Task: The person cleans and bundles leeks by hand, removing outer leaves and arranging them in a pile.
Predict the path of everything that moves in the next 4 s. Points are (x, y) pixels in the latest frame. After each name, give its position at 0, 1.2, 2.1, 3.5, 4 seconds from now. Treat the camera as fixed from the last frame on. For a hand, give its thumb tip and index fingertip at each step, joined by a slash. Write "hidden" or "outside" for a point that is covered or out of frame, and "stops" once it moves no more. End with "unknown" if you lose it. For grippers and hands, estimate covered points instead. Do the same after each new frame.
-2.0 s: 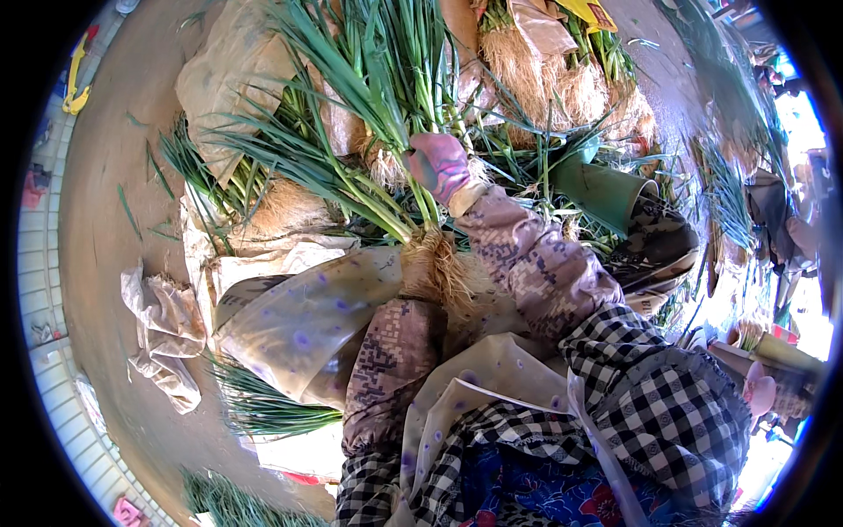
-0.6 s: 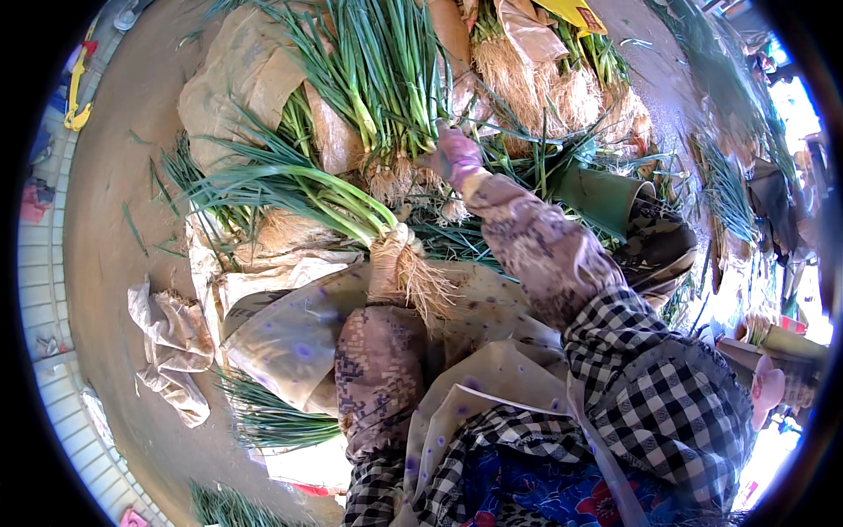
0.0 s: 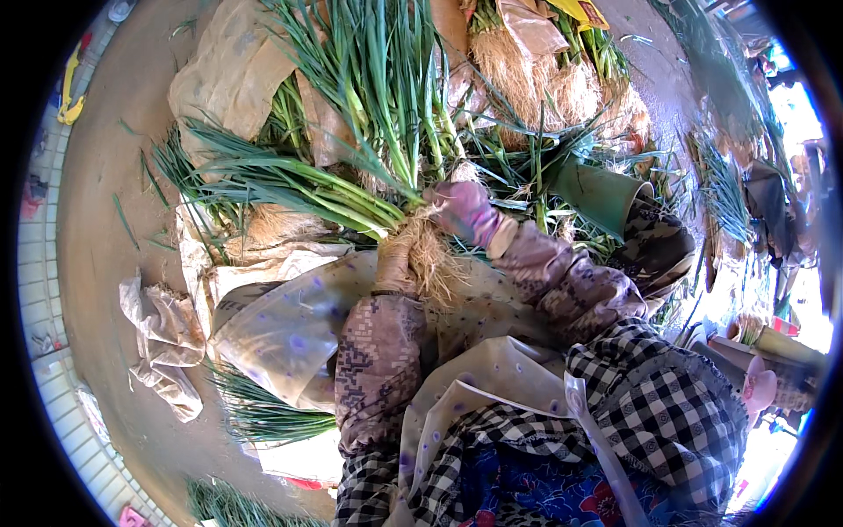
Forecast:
bunch of leeks: (342, 203) (355, 203) (363, 205) (359, 196) (365, 205)
thin leek with drooping leaves: hidden hidden hidden (498, 160) (488, 195)
left hand: (418, 221)/(418, 214) (423, 221)/(423, 217) (414, 220)/(422, 211) (429, 222)/(425, 212) (438, 230)/(429, 217)
right hand: (439, 208)/(443, 207) (466, 185)/(462, 191) (405, 151)/(414, 149) (441, 219)/(436, 219) (449, 154)/(448, 134)

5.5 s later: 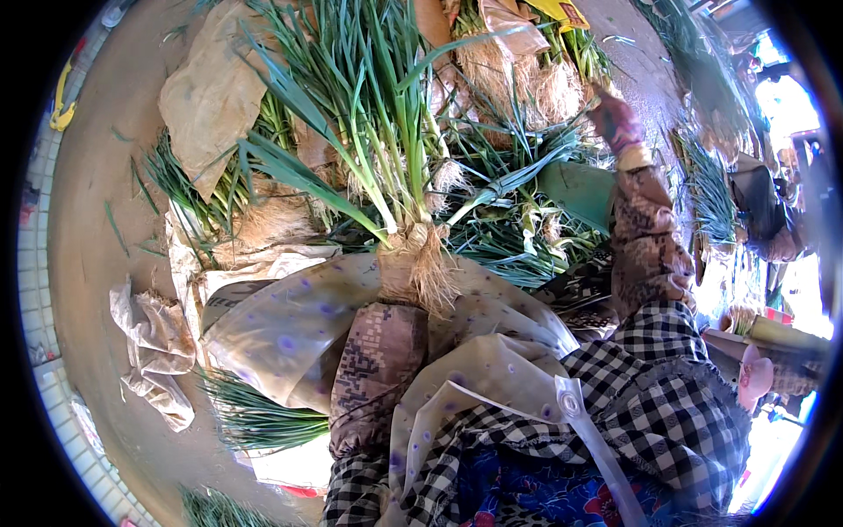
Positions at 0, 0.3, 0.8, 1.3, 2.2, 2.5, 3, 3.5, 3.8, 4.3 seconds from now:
bunch of leeks: (389, 178) (396, 176) (394, 178) (403, 166) (389, 179) (382, 176) (379, 183) (345, 193) (344, 196) (370, 188)
left hand: (424, 227)/(417, 211) (434, 234)/(426, 219) (435, 234)/(428, 222) (432, 227)/(427, 211) (434, 236)/(424, 225) (425, 235)/(411, 221) (425, 243)/(417, 237) (387, 254)/(375, 242) (385, 253)/(374, 240) (407, 250)/(399, 239)
right hand: (591, 105)/(590, 86) (421, 100)/(405, 81) (552, 30)/(537, 29) (599, 159)/(585, 159) (417, 145)/(424, 131) (448, 106)/(436, 109) (596, 132)/(606, 107) (468, 122)/(452, 115) (605, 127)/(604, 131) (448, 113)/(448, 109)

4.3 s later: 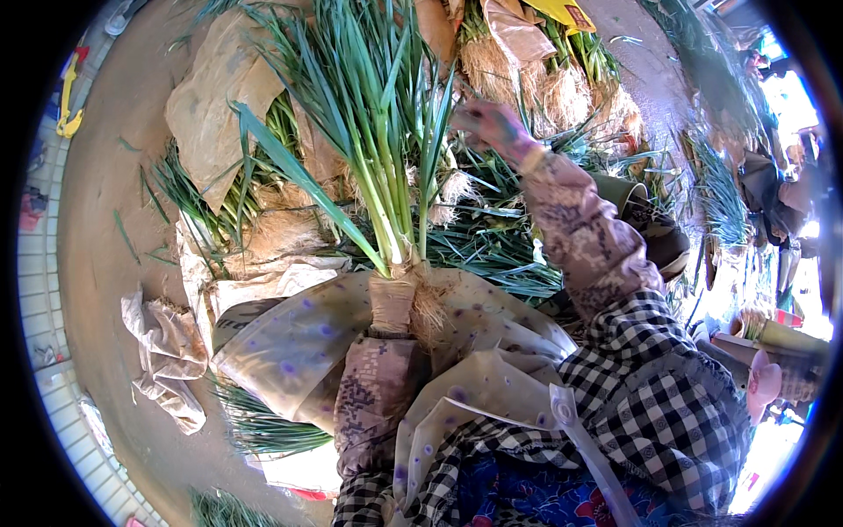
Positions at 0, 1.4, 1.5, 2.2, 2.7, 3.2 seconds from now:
bunch of leeks: (382, 198) (345, 185) (341, 201) (339, 207) stops
left hand: (418, 260)/(410, 249) (398, 235)/(398, 212) (406, 239)/(406, 223) (402, 232)/(404, 221) (406, 242)/(407, 229) (405, 246)/(403, 232)
right hand: (459, 122)/(459, 118) (489, 170)/(482, 167) (444, 192)/(443, 186) (428, 242)/(424, 238) (476, 177)/(473, 169) (408, 232)/(398, 225)

